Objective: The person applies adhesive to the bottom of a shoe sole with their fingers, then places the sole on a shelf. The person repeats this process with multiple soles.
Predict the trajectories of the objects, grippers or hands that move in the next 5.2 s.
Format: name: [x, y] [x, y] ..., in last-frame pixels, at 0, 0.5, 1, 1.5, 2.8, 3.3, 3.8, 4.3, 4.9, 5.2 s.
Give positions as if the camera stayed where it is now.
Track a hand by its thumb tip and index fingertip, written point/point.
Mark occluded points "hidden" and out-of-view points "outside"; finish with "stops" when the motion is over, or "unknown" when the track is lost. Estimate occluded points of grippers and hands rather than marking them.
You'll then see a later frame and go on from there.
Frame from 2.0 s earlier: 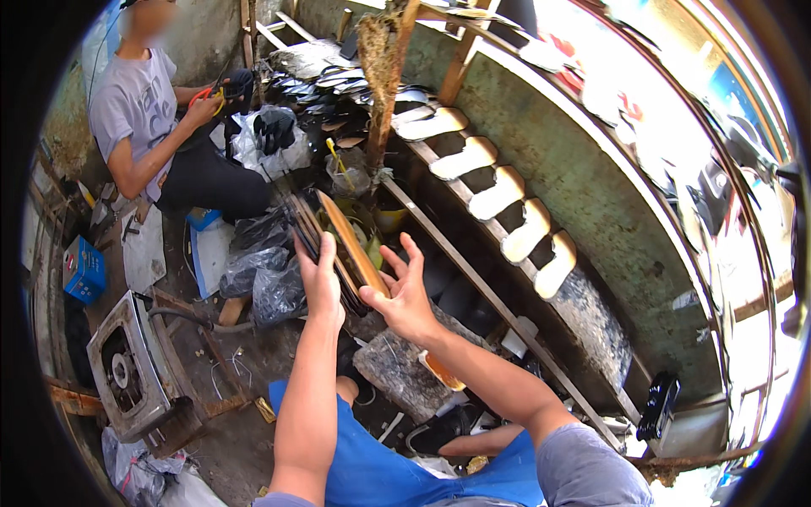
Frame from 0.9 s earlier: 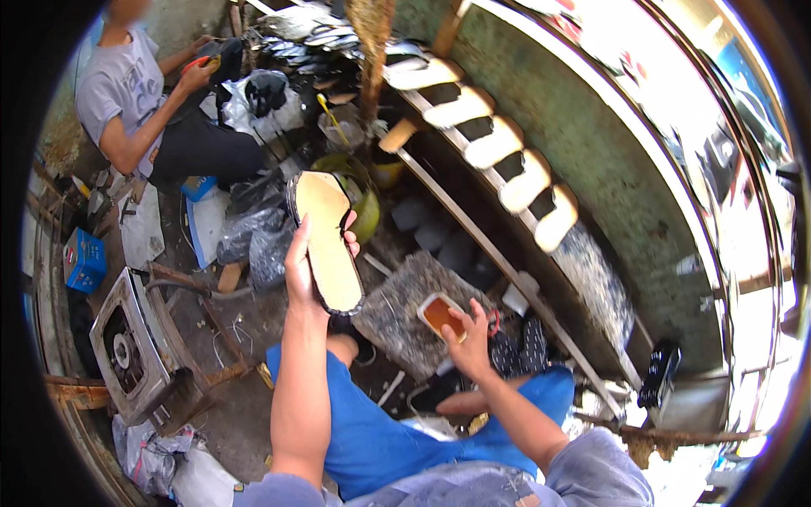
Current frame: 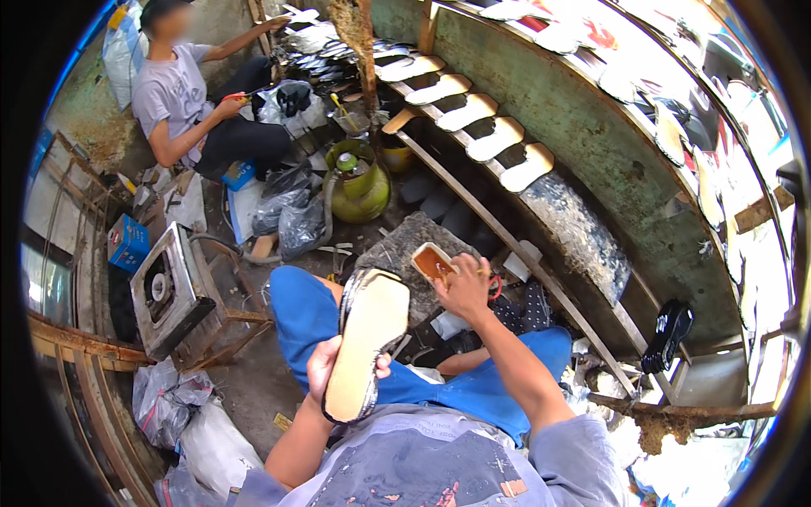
stack of tan soles with black edges: [362, 345] [378, 340] [379, 339] [383, 338] [350, 311] [356, 335] [358, 341] [362, 337] [368, 335] [368, 333]
tan shoe sole: [366, 345] [404, 336] [405, 329] [402, 330] [331, 281] [351, 316] [371, 332] [372, 326] [365, 327] [348, 330]
left hand: [334, 336]/[375, 330] [351, 339]/[394, 328] [350, 339]/[394, 325] [327, 312]/[395, 304] [324, 296]/[363, 285] [316, 329]/[370, 316] [315, 335]/[375, 319] [323, 331]/[377, 326] [337, 326]/[389, 321] [346, 318]/[388, 321]
right hand: [441, 277]/[450, 276] [404, 340]/[392, 307] [417, 317]/[392, 298] [398, 380]/[372, 371] [446, 275]/[453, 275] [436, 336]/[418, 306] [436, 316]/[413, 297] [405, 360]/[382, 341] [425, 326]/[402, 309] [416, 340]/[385, 329]

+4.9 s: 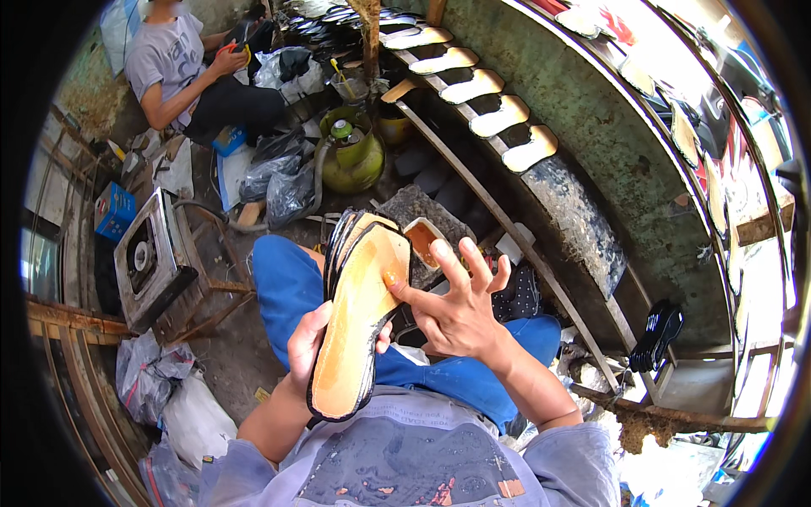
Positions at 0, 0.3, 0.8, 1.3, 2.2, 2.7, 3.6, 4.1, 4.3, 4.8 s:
stack of tan soles with black edges: [355, 313] [355, 311] [364, 310] [363, 303] [317, 167] [321, 149] [342, 304] [359, 325] [366, 319] [384, 319]
tan shoe sole: [360, 317] [349, 317] [355, 316] [359, 306] [358, 117] [415, 100] [426, 105] stops
left hand: [322, 302]/[378, 299] [332, 294]/[378, 299] [345, 283]/[391, 286] [342, 278]/[384, 270] [312, 149]/[312, 150] [321, 138]/[324, 131] [314, 291]/[359, 274] [326, 320]/[374, 295] [330, 316]/[383, 305] [342, 327]/[401, 315]
right hand: [416, 306]/[393, 287] [406, 320]/[374, 308] [411, 323]/[382, 306] [399, 353]/[366, 350] [365, 173]/[402, 136] [406, 113]/[436, 99] [428, 251]/[433, 243] [433, 265]/[441, 262] [434, 268]/[444, 264] [432, 331]/[426, 279]

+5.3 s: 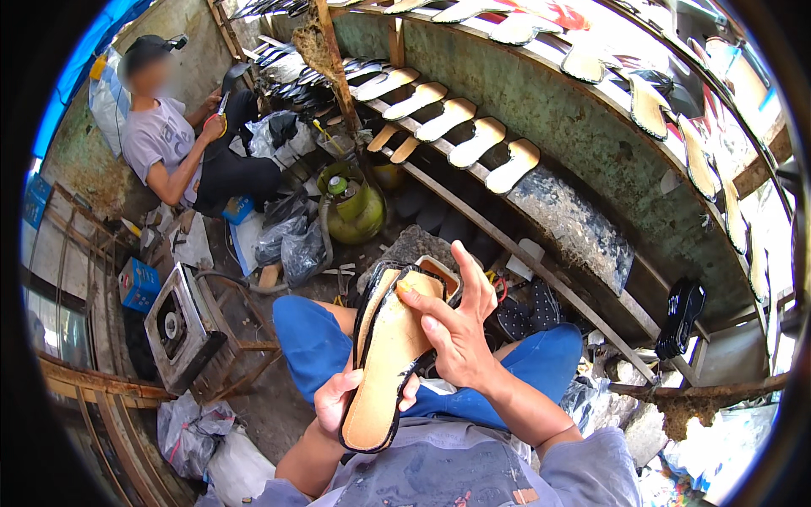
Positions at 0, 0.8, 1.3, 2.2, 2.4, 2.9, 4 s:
stack of tan soles with black edges: [387, 356] [389, 350] [389, 348] [349, 382] [354, 379] [350, 372] [352, 370]
left hand: [352, 372]/[396, 340] [334, 342]/[394, 323] [330, 331]/[388, 314] [323, 375]/[351, 355] [325, 373]/[353, 356] [319, 368]/[353, 345] [315, 376]/[365, 353]
right hand: [427, 320]/[405, 295] [409, 364]/[380, 352] [406, 393]/[372, 382] [442, 294]/[441, 288] [442, 278]/[444, 277] [442, 290]/[450, 286] [418, 336]/[396, 320]

